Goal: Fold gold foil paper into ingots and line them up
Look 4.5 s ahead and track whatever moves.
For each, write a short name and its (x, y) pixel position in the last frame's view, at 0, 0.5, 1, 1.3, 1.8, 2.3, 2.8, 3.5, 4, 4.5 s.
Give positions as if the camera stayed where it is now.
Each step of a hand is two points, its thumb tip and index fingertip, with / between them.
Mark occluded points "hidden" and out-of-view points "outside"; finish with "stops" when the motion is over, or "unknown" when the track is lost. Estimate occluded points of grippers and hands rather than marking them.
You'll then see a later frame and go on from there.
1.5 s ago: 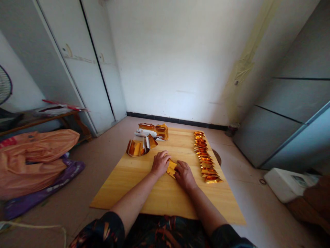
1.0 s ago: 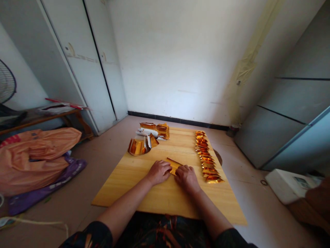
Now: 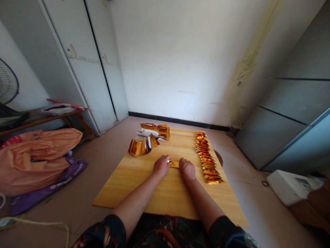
left hand: (168, 163)/(170, 157) (167, 161)/(170, 156) (168, 162)/(169, 158) (168, 162)/(170, 160) (171, 162)/(171, 162) (169, 166)/(170, 168) (166, 170)/(170, 170) (166, 171)/(170, 170) (167, 168)/(171, 167) (168, 165)/(172, 164)
right hand: (182, 163)/(181, 164) (181, 164)/(181, 164) (181, 163)/(181, 164) (181, 163)/(181, 163) (179, 164)/(178, 164) (175, 165)/(178, 165) (177, 167)/(178, 166) (185, 169)/(179, 168) (184, 165)/(179, 165) (184, 161)/(179, 161)

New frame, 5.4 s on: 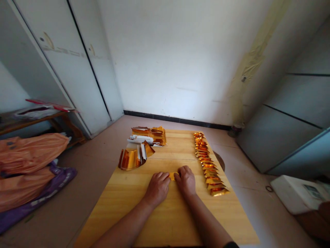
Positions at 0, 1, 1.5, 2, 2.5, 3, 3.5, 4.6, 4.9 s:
gold foil paper sheet: (172, 176) (174, 174) (176, 176) (175, 179) (176, 179) (177, 180) (180, 181) (173, 177) (174, 176)
left hand: (166, 183)/(171, 181) (167, 181)/(171, 180) (167, 183)/(172, 182) (167, 187)/(172, 186) (166, 186)/(173, 184) (166, 187)/(173, 185) (169, 187)/(176, 185) (167, 178)/(170, 176) (168, 178)/(173, 175)
right hand: (178, 173)/(178, 174) (184, 173)/(180, 172) (185, 179)/(180, 173) (178, 182)/(178, 179) (186, 182)/(181, 174) (186, 183)/(181, 177) (189, 192)/(184, 189) (174, 191)/(175, 178) (175, 191)/(175, 177)

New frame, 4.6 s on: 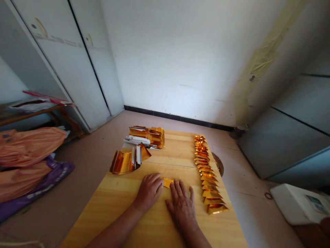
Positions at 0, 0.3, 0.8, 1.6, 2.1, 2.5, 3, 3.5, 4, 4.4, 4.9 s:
left hand: (160, 185)/(164, 182) (161, 185)/(167, 182) (146, 184)/(152, 183) (164, 188)/(173, 180) (166, 188)/(174, 176) (167, 190)/(174, 178) (167, 190)/(173, 175) (168, 189)/(173, 175) (168, 190)/(174, 175) (167, 193)/(174, 177) (165, 187)/(170, 183)

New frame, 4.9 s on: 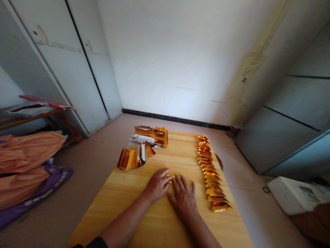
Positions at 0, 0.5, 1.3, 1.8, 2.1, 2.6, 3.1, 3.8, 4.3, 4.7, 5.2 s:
left hand: (168, 183)/(173, 178) (168, 180)/(173, 170) (167, 176)/(171, 171) (164, 177)/(168, 177) (166, 177)/(167, 172) (165, 177)/(169, 172) (162, 174)/(166, 165) (163, 181)/(168, 179) (163, 179)/(165, 171) (162, 179)/(165, 172) (165, 181)/(166, 182)
right hand: (170, 193)/(172, 178) (177, 181)/(172, 176) (181, 177)/(177, 177) (181, 179)/(177, 175) (180, 179)/(175, 171) (179, 174)/(177, 169) (179, 175)/(176, 173) (177, 179)/(174, 178) (177, 180)/(174, 177) (179, 180)/(176, 174) (179, 182)/(176, 183)

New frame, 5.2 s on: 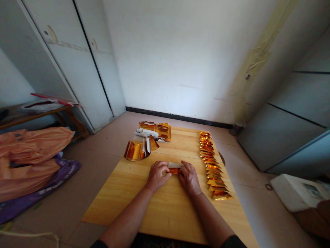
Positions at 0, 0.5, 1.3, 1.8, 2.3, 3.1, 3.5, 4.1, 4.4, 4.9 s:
left hand: (169, 172)/(169, 173) (168, 172)/(171, 165) (165, 171)/(164, 159) (168, 174)/(165, 159) (167, 172)/(167, 171) (168, 166)/(168, 168) (167, 163)/(166, 168) (172, 166)/(173, 167) (172, 168)/(174, 166) (169, 163)/(172, 167)
right hand: (182, 173)/(179, 174) (181, 173)/(178, 172) (180, 172)/(178, 172) (176, 175)/(173, 175) (176, 174)/(173, 173) (177, 170)/(178, 174) (179, 170)/(179, 165) (183, 168)/(180, 169) (184, 168)/(181, 170) (184, 173)/(181, 175)

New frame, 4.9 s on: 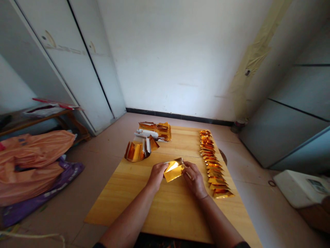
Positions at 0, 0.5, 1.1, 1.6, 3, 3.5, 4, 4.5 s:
left hand: (170, 163)/(172, 166) (171, 166)/(171, 171) (167, 161)/(167, 169) (170, 163)/(167, 171) (173, 172)/(172, 174) (167, 178)/(173, 169) stops
right hand: (185, 172)/(182, 174) (181, 162)/(184, 165) (181, 164)/(184, 165) (181, 167)/(180, 167) (178, 172)/(178, 170) (181, 172)/(178, 169) (170, 175)/(177, 166) (180, 176)/(179, 168)

